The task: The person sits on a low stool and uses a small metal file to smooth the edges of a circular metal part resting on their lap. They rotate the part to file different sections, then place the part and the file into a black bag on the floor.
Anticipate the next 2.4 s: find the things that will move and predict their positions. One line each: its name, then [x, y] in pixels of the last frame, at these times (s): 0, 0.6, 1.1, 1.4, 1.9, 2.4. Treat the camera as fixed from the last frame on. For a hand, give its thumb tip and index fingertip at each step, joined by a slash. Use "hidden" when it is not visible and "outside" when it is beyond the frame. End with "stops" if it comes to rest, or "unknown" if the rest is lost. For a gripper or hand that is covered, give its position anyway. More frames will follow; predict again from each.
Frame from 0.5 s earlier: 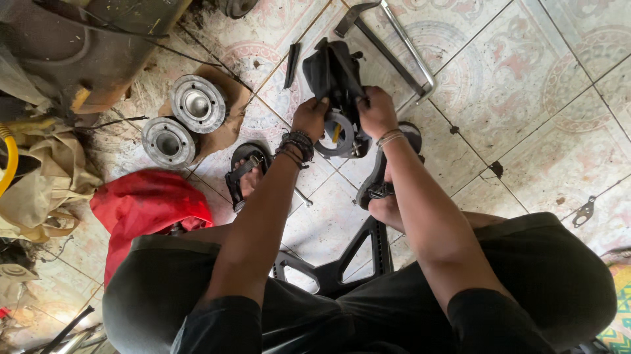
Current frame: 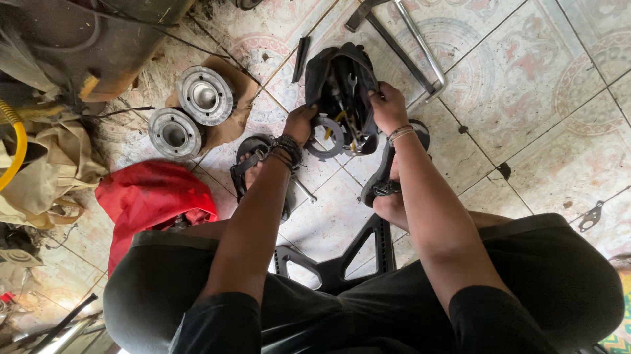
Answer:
left hand: [313, 101]/[316, 107] [315, 106]/[319, 110] [328, 110]/[328, 118] [326, 117]/[324, 122] [317, 118]/[317, 122] [310, 103]/[311, 110]
right hand: [374, 90]/[372, 87] [369, 94]/[368, 90] [354, 96]/[375, 89] [346, 128]/[366, 131] [353, 137]/[359, 126] [348, 147]/[347, 146]

